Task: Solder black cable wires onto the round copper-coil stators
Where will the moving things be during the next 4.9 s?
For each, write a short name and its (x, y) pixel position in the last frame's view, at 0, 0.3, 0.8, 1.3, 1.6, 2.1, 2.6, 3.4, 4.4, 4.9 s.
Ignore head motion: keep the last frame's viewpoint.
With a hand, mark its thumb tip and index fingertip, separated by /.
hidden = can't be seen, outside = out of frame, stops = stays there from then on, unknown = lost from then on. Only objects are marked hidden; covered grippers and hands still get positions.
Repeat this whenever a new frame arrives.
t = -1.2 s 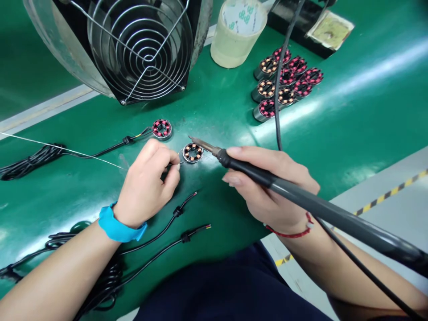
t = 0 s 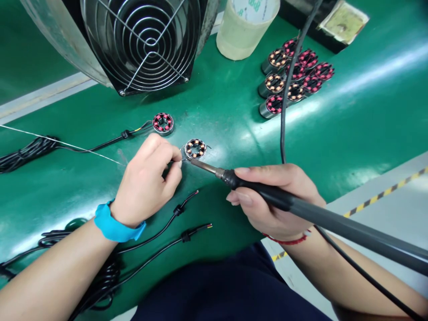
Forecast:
soldering iron: (288, 202) (288, 199) (277, 172) (209, 161) (207, 163) (201, 166) (206, 157) (266, 143) hidden hidden
solder wire: (64, 144) (64, 144) (50, 141) (28, 135) (14, 156) (8, 153) outside outside hidden hidden
pink-coil stator with black cable: (163, 123) (163, 123) (163, 123) (163, 123) (163, 123) (163, 123) (163, 123) (55, 106) hidden hidden
copper-coil stator with black cable: (195, 149) (195, 149) (195, 149) (189, 149) (190, 146) (192, 153) (188, 154) (15, 101) hidden hidden
left hand: (174, 160)/(183, 168) (173, 160)/(182, 168) (173, 161)/(181, 168) (171, 159)/(180, 157) (172, 156)/(172, 162) (183, 159)/(176, 170) (172, 159)/(176, 169) (90, 116)/(78, 103) outside outside
right hand: (227, 194)/(232, 174) (230, 192)/(239, 168) (222, 155)/(206, 129) (198, 155)/(177, 143) (193, 159)/(176, 135) (187, 162)/(171, 148) (193, 153)/(177, 134) (238, 141)/(225, 119) unknown

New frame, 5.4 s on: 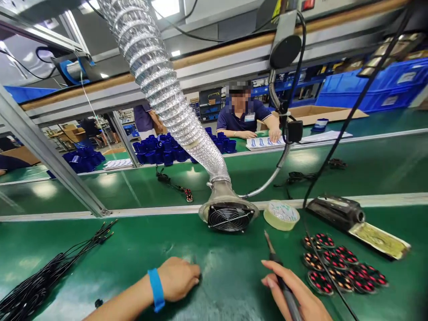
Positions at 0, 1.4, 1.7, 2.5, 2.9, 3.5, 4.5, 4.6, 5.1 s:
soldering iron: hidden outside outside (312, 303) (270, 302) (268, 307) (266, 316) (267, 317) (274, 308)
solder wire: (94, 120) (92, 233) (85, 236) (163, 232) (167, 224) (166, 230) (180, 235) stops
pink-coil stator: (320, 283) (320, 283) (320, 283) (295, 281) (252, 284) (249, 289) (251, 295) (250, 294) (256, 288)
black power cable: hidden outside outside (207, 320) stops
left hand: (194, 283)/(194, 289) outside outside (220, 291)/(212, 309) (241, 288)/(241, 278) (241, 284)/(235, 288) (248, 283)/(238, 284) (248, 287)/(237, 288) (247, 282)/(236, 286)

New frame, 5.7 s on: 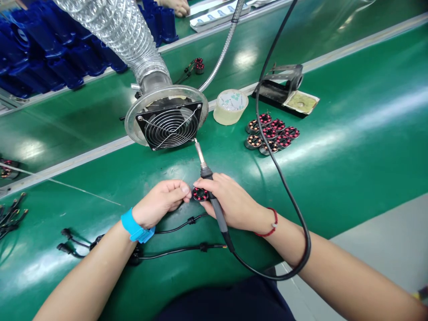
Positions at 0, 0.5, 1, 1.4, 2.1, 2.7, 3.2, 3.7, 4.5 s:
soldering iron: (214, 201) (218, 198) (223, 190) (235, 196) (235, 203) (243, 202) (238, 206) (235, 204) (263, 219)
solder wire: (84, 192) (97, 180) (102, 167) (64, 187) (75, 194) (94, 190) (101, 186) (86, 182) (84, 195)
pink-coil stator: (200, 193) (202, 190) (212, 182) hidden hidden hidden hidden hidden (206, 186)
black power cable: (167, 231) (167, 231) (109, 241) (101, 246) (107, 244) (110, 242) (123, 241) (116, 237) (110, 233)
left hand: (195, 187)/(187, 199) (191, 191)/(187, 198) (196, 217)/(196, 216) (199, 206)/(192, 212) (199, 204)/(193, 213) (200, 206)/(193, 217) (205, 201)/(198, 224) (202, 198)/(194, 204) (189, 195)/(188, 200)
right hand: (204, 199)/(193, 187) (204, 196)/(197, 181) (220, 189)/(203, 172) (214, 197)/(207, 173) (209, 206)/(211, 177) (218, 203)/(219, 176) (214, 204)/(215, 178) (214, 197)/(215, 174) (230, 205)/(231, 199)

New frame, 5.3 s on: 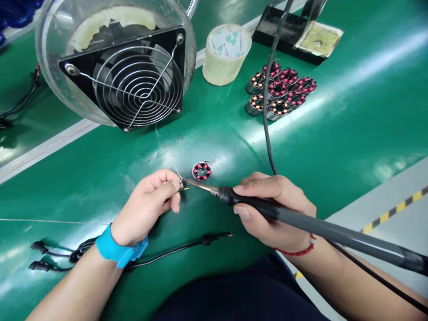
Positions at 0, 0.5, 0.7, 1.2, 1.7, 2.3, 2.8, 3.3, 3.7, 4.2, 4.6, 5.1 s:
soldering iron: (284, 215) (269, 202) (230, 188) (217, 183) (216, 184) (294, 198) (301, 234) (302, 224) (236, 191) (217, 181) (215, 186) (224, 184)
solder wire: (43, 221) (44, 221) (42, 222) (29, 221) (33, 183) (60, 188) (79, 192) (82, 192) (79, 197) (68, 191) (55, 212) (50, 167)
black power cable: (86, 250) (83, 252) (77, 260) (74, 265) (73, 269) (84, 260) (97, 253) (99, 253) (97, 255) (91, 257) (84, 263) (82, 266)
left hand: (182, 183)/(182, 190) (181, 181)/(180, 188) (180, 181)/(179, 188) (176, 179)/(175, 180) (182, 182)/(181, 186) (180, 186)/(186, 192) (183, 183)/(184, 191) (182, 183)/(184, 190) (181, 182)/(184, 188) (186, 177)/(185, 181) (185, 174)/(183, 179) (185, 184)/(192, 189)
right hand: (233, 202)/(233, 199) (220, 191)/(211, 169) (200, 178)/(184, 162) (198, 177)/(181, 159) (194, 180)/(181, 160) (240, 184)/(234, 165) (242, 213)/(250, 210) (241, 207)/(248, 196) (209, 180)/(190, 166) (201, 169)/(185, 153) (197, 179)/(183, 163) (201, 176)/(187, 162)

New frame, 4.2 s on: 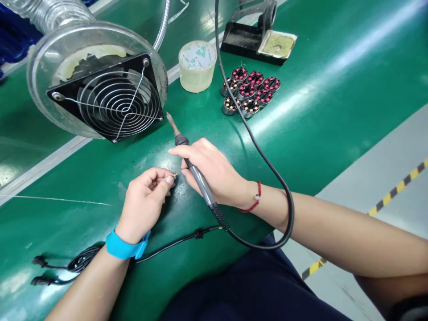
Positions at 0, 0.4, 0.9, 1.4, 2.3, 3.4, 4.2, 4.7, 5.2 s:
soldering iron: (199, 178) (198, 183) (204, 180) (198, 185) (265, 218) (255, 205) (198, 182) (190, 179) (192, 188)
solder wire: (64, 200) (53, 218) (47, 179) (57, 195) (76, 196) (75, 197) (55, 188) (28, 224) (33, 221)
pink-coil stator: hidden hidden hidden hidden (188, 167) (188, 167) (180, 169) (179, 173) (177, 178)
black power cable: (87, 258) (82, 261) (84, 261) (84, 259) (88, 256) (88, 255) (84, 261) (70, 270) (76, 265)
left hand: (172, 178)/(173, 182) (170, 176)/(170, 180) (171, 184)/(178, 188) (169, 183)/(173, 188) (173, 181)/(176, 187) (172, 181)/(175, 185) (172, 178)/(177, 181) (171, 181)/(165, 188) (171, 174)/(165, 187)
right hand: (185, 169)/(168, 156) (182, 178)/(167, 165) (184, 175)/(168, 163) (182, 178)/(166, 169) (220, 205)/(224, 201) (213, 189)/(200, 178) (183, 176)/(167, 166) (184, 178)/(164, 160) (181, 180)/(162, 167)

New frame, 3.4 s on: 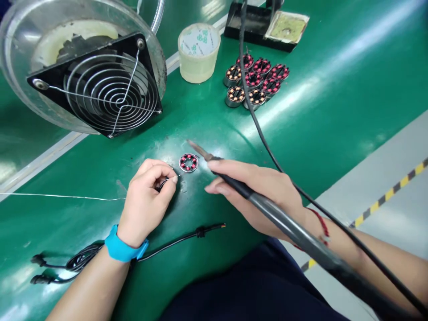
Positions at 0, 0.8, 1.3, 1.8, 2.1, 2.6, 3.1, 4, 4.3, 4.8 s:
soldering iron: (264, 205) (199, 179) (191, 176) (193, 185) (193, 182) (211, 162) (203, 178) (214, 165) (229, 163) (264, 107)
solder wire: (67, 196) (43, 188) (13, 227) (19, 224) (16, 226) outside outside outside outside outside
pink-coil stator: (189, 163) (180, 165) (179, 170) (177, 175) (160, 166) (137, 155) (138, 156) (140, 157) (137, 157) (132, 152)
black power cable: (86, 256) (84, 259) (70, 267) (74, 263) (73, 265) (118, 237) (75, 265) (74, 262) (74, 260) (78, 264)
copper-coil stator: (256, 97) (256, 97) (256, 97) (256, 97) (256, 97) (256, 97) (256, 97) (256, 97) (256, 97) (253, 87)
left hand: (172, 178)/(175, 182) (172, 175)/(177, 178) (171, 178)/(165, 185) (171, 171)/(165, 184) (176, 179)/(170, 189) (105, 155)/(114, 154) (143, 170)/(144, 171) (148, 170)/(131, 152) (134, 171)/(135, 155) (156, 183)/(162, 194)
right hand: (216, 186)/(202, 175) (183, 173)/(167, 162) (185, 175)/(163, 156) (181, 177)/(161, 164) (178, 174)/(163, 163) (193, 156)/(178, 144) (182, 173)/(166, 161) (195, 157)/(176, 145) (203, 158)/(185, 145) (255, 111)/(242, 99)

